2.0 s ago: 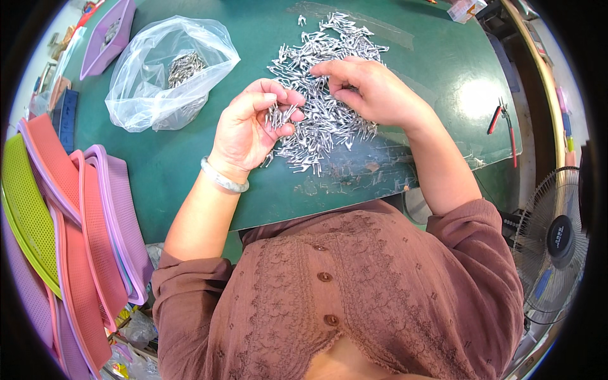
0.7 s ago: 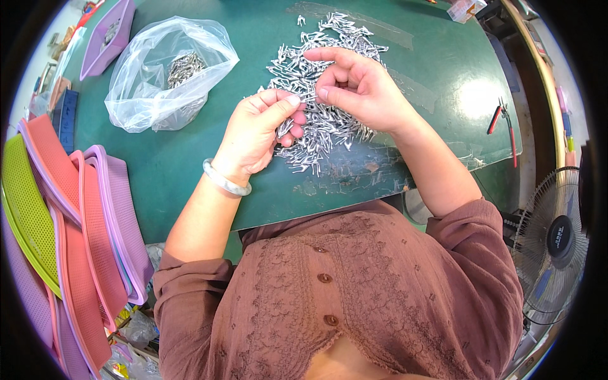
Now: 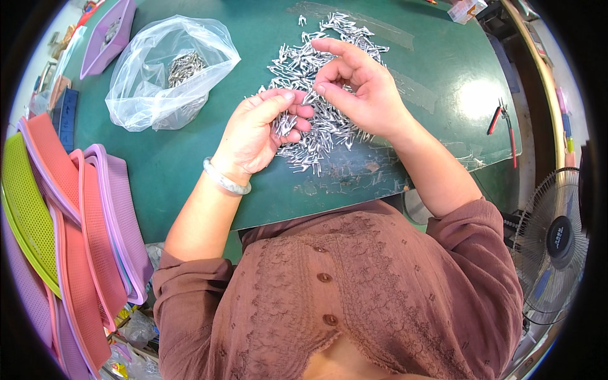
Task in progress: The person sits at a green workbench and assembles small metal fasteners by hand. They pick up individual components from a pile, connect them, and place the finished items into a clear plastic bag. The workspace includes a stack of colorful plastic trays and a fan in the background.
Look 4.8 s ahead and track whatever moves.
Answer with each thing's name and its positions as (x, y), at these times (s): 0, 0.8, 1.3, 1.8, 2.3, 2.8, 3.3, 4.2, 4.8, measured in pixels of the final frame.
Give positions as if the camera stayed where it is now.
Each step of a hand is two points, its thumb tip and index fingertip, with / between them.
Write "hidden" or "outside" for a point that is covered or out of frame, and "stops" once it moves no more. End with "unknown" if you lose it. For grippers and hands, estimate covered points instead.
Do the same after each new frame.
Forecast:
handful of silver metal fasteners: hidden hidden hidden hidden hidden (297, 92) (302, 93) (278, 97) hidden
left hand: (286, 92)/(302, 96) (192, 31)/(192, 28) (254, 95)/(256, 79) (282, 103)/(290, 90) (292, 104)/(292, 90) (288, 96)/(291, 93) (290, 99)/(295, 87) (272, 90)/(284, 85) (283, 95)/(289, 91)
right hand: (322, 87)/(314, 49) (328, 86)/(315, 64) (330, 82)/(316, 64) (322, 86)/(300, 72) (322, 84)/(311, 60) (319, 90)/(306, 64) (322, 92)/(305, 60) (327, 100)/(305, 82) (329, 108)/(302, 81)

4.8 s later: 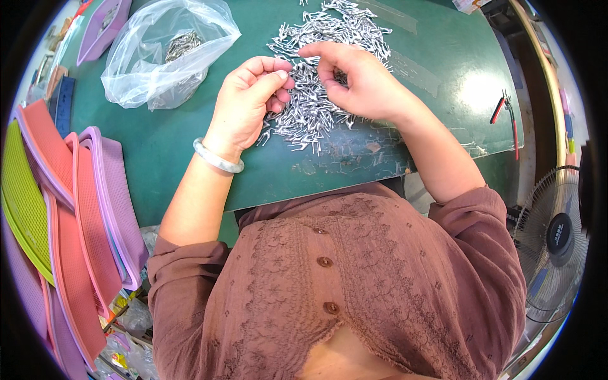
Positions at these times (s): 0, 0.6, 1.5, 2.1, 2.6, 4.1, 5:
handful of silver metal fasteners: hidden hidden (279, 98) hidden hidden hidden (267, 94)
left hand: (283, 72)/(290, 68) (291, 77)/(302, 73) (289, 71)/(303, 82) (291, 77)/(299, 80) (287, 75)/(290, 76) (290, 78)/(293, 68) (275, 65)/(283, 70)
right hand: (331, 87)/(304, 58) (328, 63)/(315, 38) (323, 67)/(309, 44) (321, 67)/(309, 37) (322, 67)/(310, 39) (320, 74)/(303, 33) (315, 83)/(291, 55)

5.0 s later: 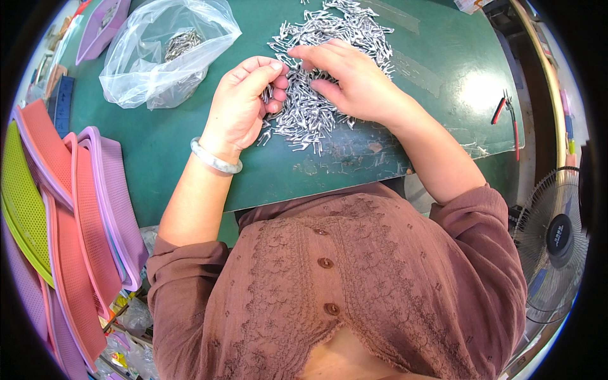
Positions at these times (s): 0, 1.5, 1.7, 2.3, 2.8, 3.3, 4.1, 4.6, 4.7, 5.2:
handful of silver metal fasteners: (267, 93) (277, 99) (278, 101) (268, 90) (270, 96) (280, 104) (278, 104) (278, 103) (278, 103) (273, 102)
left hand: (275, 65)/(283, 69) (287, 72)/(305, 72) (287, 74)/(302, 70) (271, 61)/(282, 70) (280, 69)/(289, 65) (294, 75)/(305, 76) (293, 75)/(298, 83) (294, 76)/(300, 85) (293, 76)/(299, 85) (286, 73)/(289, 75)
right hand: (316, 82)/(292, 54) (320, 65)/(311, 28) (319, 69)/(309, 27) (316, 83)/(296, 54) (317, 75)/(300, 48) (315, 63)/(309, 32) (317, 58)/(306, 31) (319, 64)/(307, 35) stops

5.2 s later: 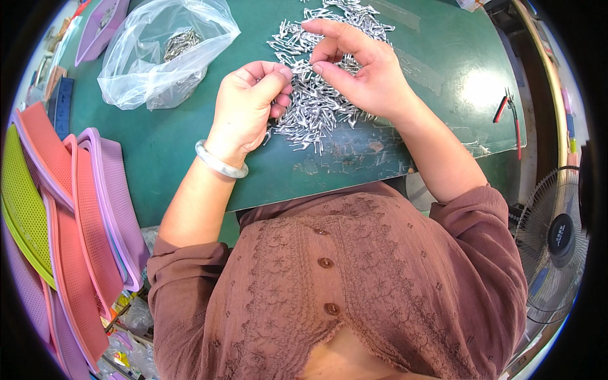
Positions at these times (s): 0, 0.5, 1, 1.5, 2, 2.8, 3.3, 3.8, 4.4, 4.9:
handful of silver metal fasteners: hidden hidden hidden hidden hidden (300, 80) (300, 79) (299, 82) (278, 95) hidden
left hand: (286, 72)/(290, 74) (290, 70)/(294, 69) (183, 17)/outside (192, 37)/(195, 19) (285, 90)/(288, 83) (289, 83)/(295, 87) (288, 82)/(297, 81) (277, 72)/(300, 74) (278, 76)/(289, 80) (295, 84)/(304, 91)
right hand: (321, 65)/(307, 30) (318, 70)/(303, 31) (327, 98)/(294, 74) (323, 89)/(288, 75) (331, 97)/(296, 77) (319, 71)/(304, 36) (318, 73)/(303, 39) (321, 77)/(299, 42) (325, 79)/(300, 58) (315, 70)/(302, 41)

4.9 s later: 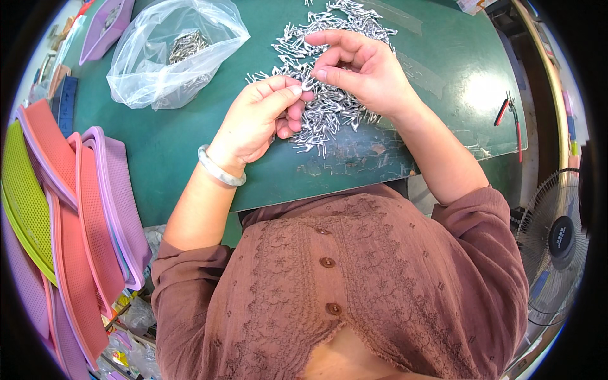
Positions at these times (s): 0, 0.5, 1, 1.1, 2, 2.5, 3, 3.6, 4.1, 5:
left hand: (299, 87)/(308, 94) (296, 87)/(302, 96) (295, 88)/(295, 92) (290, 87)/(292, 90) (281, 81)/(291, 81) (296, 84)/(303, 90) (291, 83)/(300, 77) (273, 72)/(281, 77) (280, 79)/(286, 78) (288, 81)/(291, 83)
right hand: (319, 73)/(307, 45) (320, 77)/(306, 45) (328, 70)/(309, 38) (328, 76)/(306, 48) (326, 74)/(309, 38) (323, 74)/(310, 37) (324, 78)/(308, 32) (319, 87)/(296, 57) (315, 82)/(293, 54) (315, 80)/(300, 45)

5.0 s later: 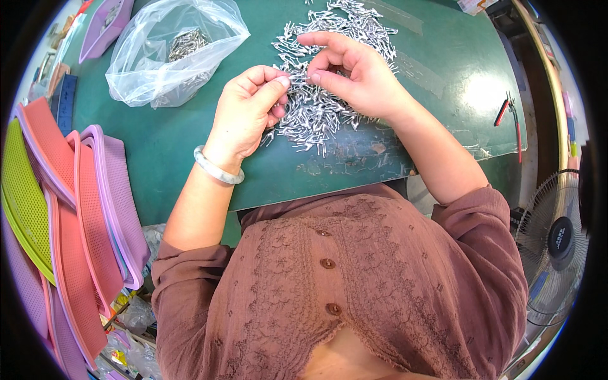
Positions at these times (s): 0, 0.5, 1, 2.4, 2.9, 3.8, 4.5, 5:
left hand: (287, 80)/(290, 82) (286, 83)/(290, 72) (282, 83)/(287, 74) (293, 108)/(296, 103) (276, 83)/(280, 81) (283, 72)/(283, 70) (277, 75)/(291, 75) (215, 45)/(223, 42)
right hand: (315, 79)/(300, 44) (319, 75)/(301, 41) (315, 80)/(291, 49) (317, 70)/(298, 48) (319, 75)/(301, 32) (312, 81)/(298, 44) (314, 80)/(304, 44) (365, 42)/(355, 26)

